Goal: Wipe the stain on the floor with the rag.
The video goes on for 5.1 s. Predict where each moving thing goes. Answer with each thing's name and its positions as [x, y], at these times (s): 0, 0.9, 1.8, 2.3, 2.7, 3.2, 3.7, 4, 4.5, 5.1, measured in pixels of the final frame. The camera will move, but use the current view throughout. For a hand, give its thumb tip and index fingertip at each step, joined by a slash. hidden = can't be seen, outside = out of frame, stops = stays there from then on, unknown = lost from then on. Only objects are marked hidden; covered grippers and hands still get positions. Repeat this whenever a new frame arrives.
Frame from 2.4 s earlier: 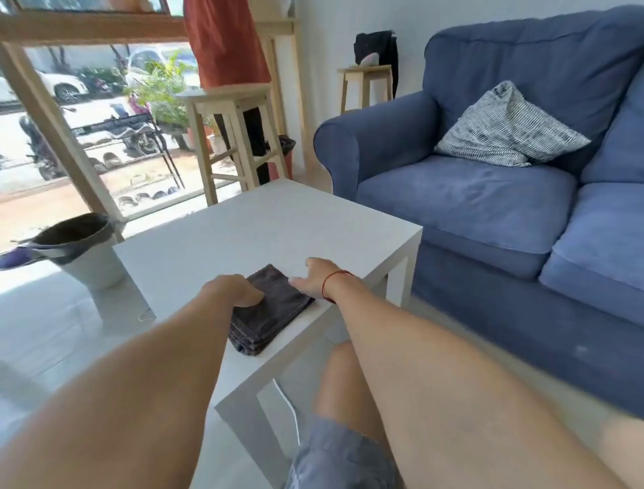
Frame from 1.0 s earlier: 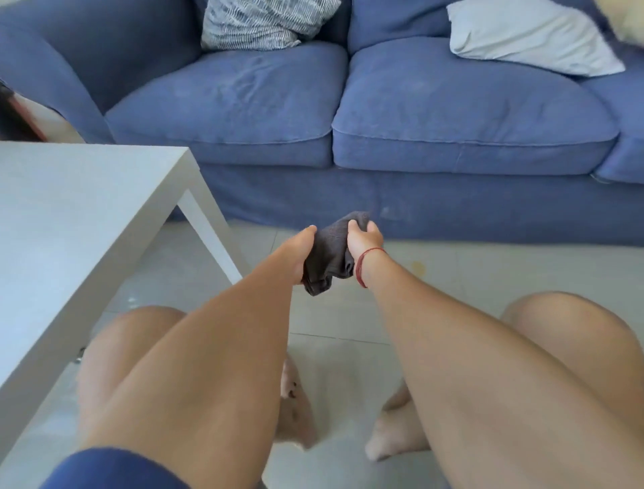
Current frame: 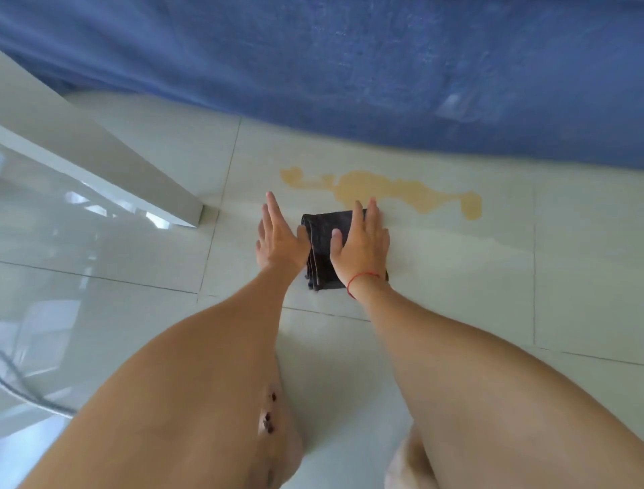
dark gray folded rag: [342, 249] [329, 211] [319, 193] [349, 198] [313, 189] [327, 192] [315, 219] [329, 198] [315, 218] [369, 190]
left hand: [301, 225]/[265, 192] [272, 206]/[247, 185] [272, 207]/[249, 186] [270, 208]/[250, 189] [260, 215]/[250, 187] [240, 213]/[227, 189] [243, 213]/[229, 189] [242, 213]/[229, 189] [242, 211]/[227, 188] [311, 187]/[300, 163]
right hand: [339, 228]/[360, 200] [299, 208]/[314, 182] [291, 195]/[301, 167] [327, 197]/[330, 173] [288, 194]/[290, 168] [301, 190]/[308, 165] [294, 230]/[289, 209] [304, 196]/[312, 171] [293, 227]/[289, 205] [344, 190]/[348, 165]

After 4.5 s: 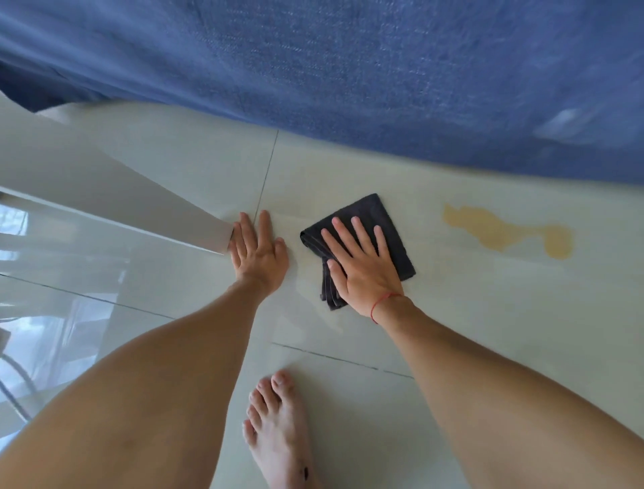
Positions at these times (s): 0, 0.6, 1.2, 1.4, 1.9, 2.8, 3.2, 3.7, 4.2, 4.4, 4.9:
dark gray folded rag: [359, 250] [426, 218] [505, 261] [488, 237] [479, 272] [469, 247] [556, 265] [513, 262] [539, 233] [504, 231] [554, 257]
left hand: [277, 238]/[261, 211] [356, 212]/[344, 183] [400, 217]/[385, 187] [400, 216]/[386, 186] [402, 217]/[387, 187] [401, 216]/[388, 184] [440, 222]/[429, 191] stops
right hand: [334, 261]/[329, 233] [396, 218]/[401, 187] [474, 252]/[487, 221] [460, 226]/[474, 195] [453, 269]/[451, 237] [446, 244]/[446, 213] [536, 249]/[550, 221] [487, 260]/[485, 227] [511, 217]/[530, 190] [473, 222]/[483, 192] [527, 241]/[541, 212]

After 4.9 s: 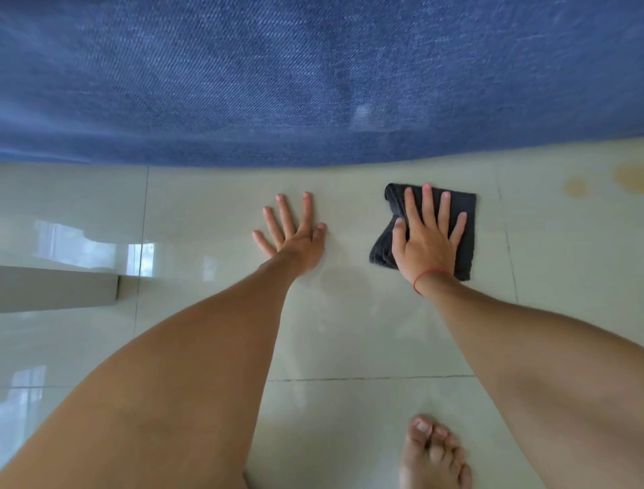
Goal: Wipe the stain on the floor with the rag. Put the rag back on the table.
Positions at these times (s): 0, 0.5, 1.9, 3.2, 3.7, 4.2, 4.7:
dark gray folded rag: [427, 231] [319, 219] [356, 242] [284, 232] [280, 233] [283, 242] [298, 326]
left hand: [320, 222]/[308, 193] [236, 224]/[221, 200] [197, 255]/[180, 230] [205, 252]/[193, 224] [265, 222]/[236, 223] [266, 233]/[240, 229] [279, 318]/[253, 310]
right hand: [401, 222]/[409, 192] [287, 223]/[291, 194] [332, 236]/[338, 206] [255, 233]/[258, 201] [286, 215]/[322, 215] [294, 225]/[314, 227] [314, 303]/[326, 292]

